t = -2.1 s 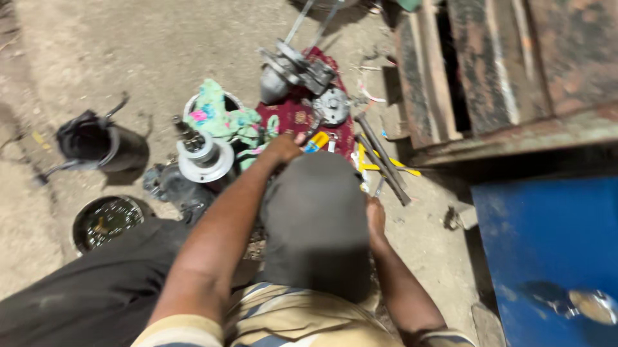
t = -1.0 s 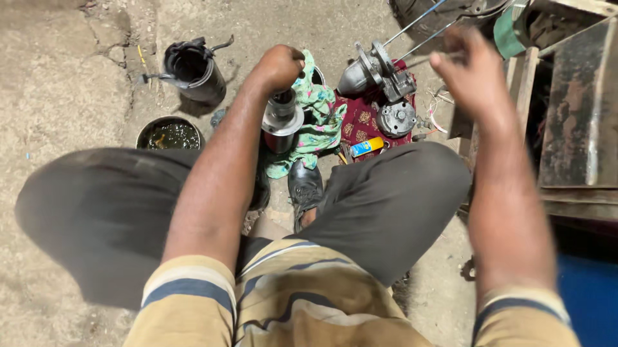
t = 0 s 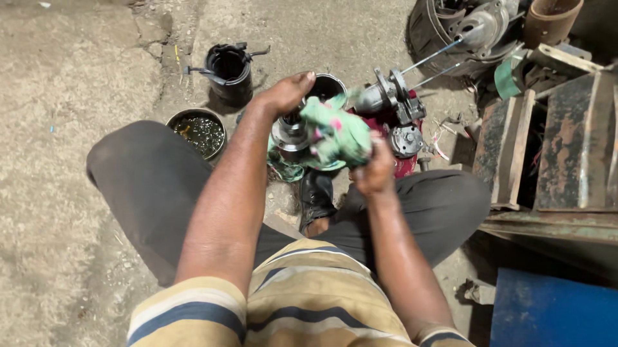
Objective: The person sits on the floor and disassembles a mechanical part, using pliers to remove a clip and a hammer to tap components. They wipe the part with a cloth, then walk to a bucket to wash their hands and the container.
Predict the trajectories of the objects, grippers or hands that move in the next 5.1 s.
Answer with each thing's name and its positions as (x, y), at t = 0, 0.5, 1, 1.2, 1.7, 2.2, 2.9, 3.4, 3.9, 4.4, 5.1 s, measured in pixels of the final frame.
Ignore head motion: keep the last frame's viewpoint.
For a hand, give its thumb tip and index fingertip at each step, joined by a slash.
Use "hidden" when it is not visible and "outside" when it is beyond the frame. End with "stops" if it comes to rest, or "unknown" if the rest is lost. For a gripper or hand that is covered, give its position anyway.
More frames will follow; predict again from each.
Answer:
starter armature with silver flange and pinion shaft: (292, 131) (300, 130) (316, 135) (312, 139) (311, 136) (307, 133) (319, 136) (314, 129) (317, 125) (312, 126) (298, 122)
green floral cloth: (333, 137) (314, 132) (313, 129) (305, 130) (308, 128) (309, 129) (322, 116) (305, 128) (315, 140) (328, 142) (319, 147)
left hand: (317, 74)/(315, 72) (291, 75)/(307, 81) (309, 84)/(321, 95) (310, 87)/(318, 102) (306, 102)/(306, 102) (316, 106)/(312, 88) (332, 136)/(302, 92) (318, 146)/(313, 123) (325, 137)/(312, 106) (320, 144)/(309, 110) (310, 131)/(295, 104)
right hand: (372, 130)/(346, 120) (312, 105)/(337, 87) (321, 117)/(320, 106) (331, 95)/(328, 93) (306, 116)/(311, 100) (326, 106)/(317, 104) (357, 98)/(339, 90) (319, 106)/(311, 98) (330, 128)/(335, 111) (341, 118)/(342, 116) (328, 146)/(336, 125)

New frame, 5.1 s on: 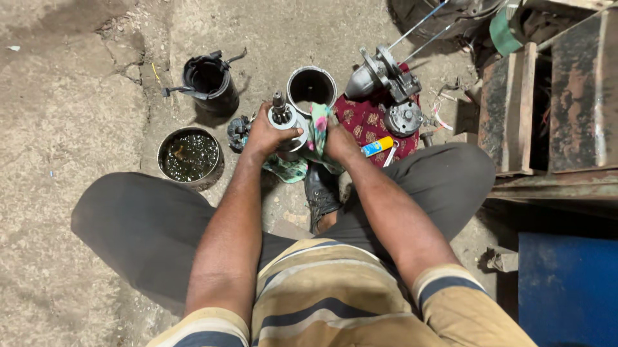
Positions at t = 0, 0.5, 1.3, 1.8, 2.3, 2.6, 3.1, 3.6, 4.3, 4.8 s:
starter armature with silver flange and pinion shaft: (287, 123) (282, 121) (284, 124) (282, 123) (285, 129) (285, 139) (291, 138) (290, 141) (272, 134) (335, 154)
green floral cloth: (314, 143) (321, 158) (321, 158) (321, 158) (321, 158) (321, 158) (321, 158) (321, 158) (316, 150) (270, 155)
silver starter nose housing with long bolts: (382, 75) (382, 75) (382, 75) (382, 75) (382, 75) (376, 81) (369, 55) (324, 68) (316, 81) (316, 81)
left hand: (301, 131)/(280, 104) (296, 127)/(274, 102) (298, 131)/(275, 104) (295, 129)/(272, 104) (299, 140)/(280, 110) (300, 145)/(283, 127) (307, 137)/(289, 124) (305, 143)/(285, 126) (286, 127)/(271, 117) (376, 136)/(373, 123)
right hand: (323, 140)/(327, 118) (368, 165)/(357, 114) (361, 177)/(355, 138) (410, 124)/(412, 100) (435, 28)/(426, 40) (395, 43)/(395, 44) (394, 30)/(393, 32) (321, 57)/(317, 60) (313, 167)/(310, 151) (395, 169)/(397, 166)

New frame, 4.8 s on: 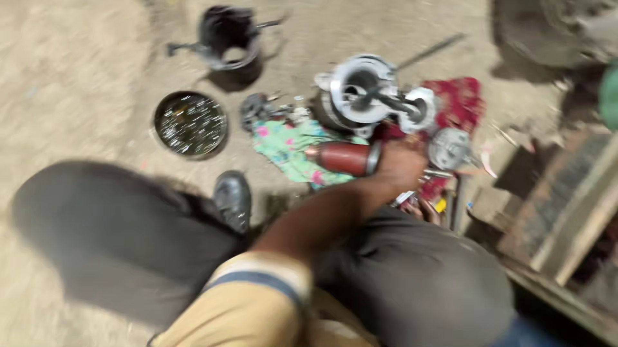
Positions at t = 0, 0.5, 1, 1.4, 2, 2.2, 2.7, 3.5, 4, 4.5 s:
starter armature with silver flange and pinion shaft: (359, 159) (367, 155) (349, 157) (328, 159) (250, 169) (250, 169) hidden hidden hidden hidden
round steel bowl: (190, 124) (190, 124) (190, 124) (195, 123) outside hidden hidden hidden hidden hidden
left hand: (414, 168)/(417, 151) (423, 160)/(426, 145) (178, 147)/(170, 166) (188, 141)/(190, 138) outside unknown
right hand: (418, 196)/(422, 192) (487, 184)/(493, 172) (179, 198)/(165, 141) (199, 166)/(212, 124) outside unknown

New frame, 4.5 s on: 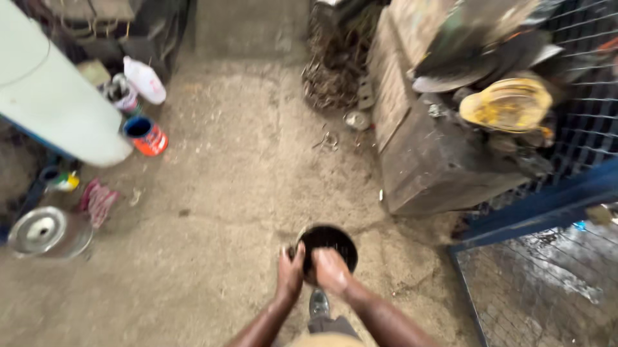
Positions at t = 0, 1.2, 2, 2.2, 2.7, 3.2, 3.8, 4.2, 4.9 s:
round steel bowl: (326, 254) outside outside outside outside outside outside outside outside
left hand: (302, 243)/(300, 245) outside outside outside outside outside outside outside outside
right hand: (308, 270)/(318, 266) outside outside outside outside outside outside outside outside

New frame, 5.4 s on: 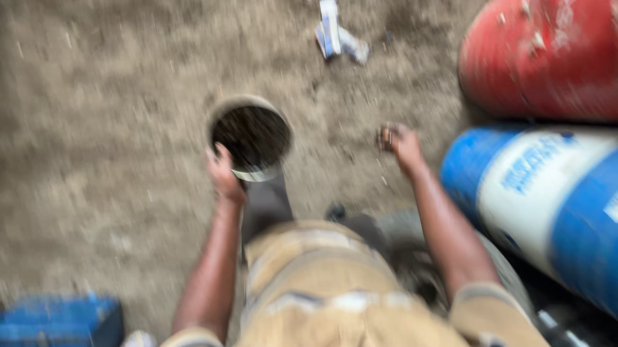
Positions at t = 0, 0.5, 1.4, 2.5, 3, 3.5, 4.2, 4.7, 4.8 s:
round steel bowl: (250, 138) (281, 112) (288, 82) outside outside outside outside outside outside
handful of small oily metal parts: (386, 138) (321, 89) (339, 73) outside outside outside hidden hidden hidden
left hand: (217, 146)/(215, 140) (262, 110)/(258, 109) (271, 73)/(258, 73) outside outside outside outside outside outside
right hand: (385, 132)/(383, 127) (317, 90)/(323, 87) (341, 70)/(339, 75) outside outside outside outside outside outside

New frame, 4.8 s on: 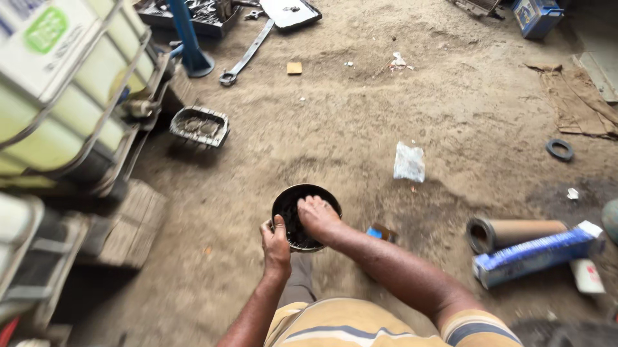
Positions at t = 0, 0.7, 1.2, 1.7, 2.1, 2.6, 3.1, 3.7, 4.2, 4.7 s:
round steel bowl: (306, 218) (340, 50) (336, 0) outside outside outside outside outside outside outside
left hand: (278, 215)/(278, 218) (323, 41)/(322, 50) outside/(321, 6) outside outside outside outside outside outside outside
right hand: (306, 214)/(304, 207) (335, 56)/(336, 54) outside outside outside outside outside outside outside outside

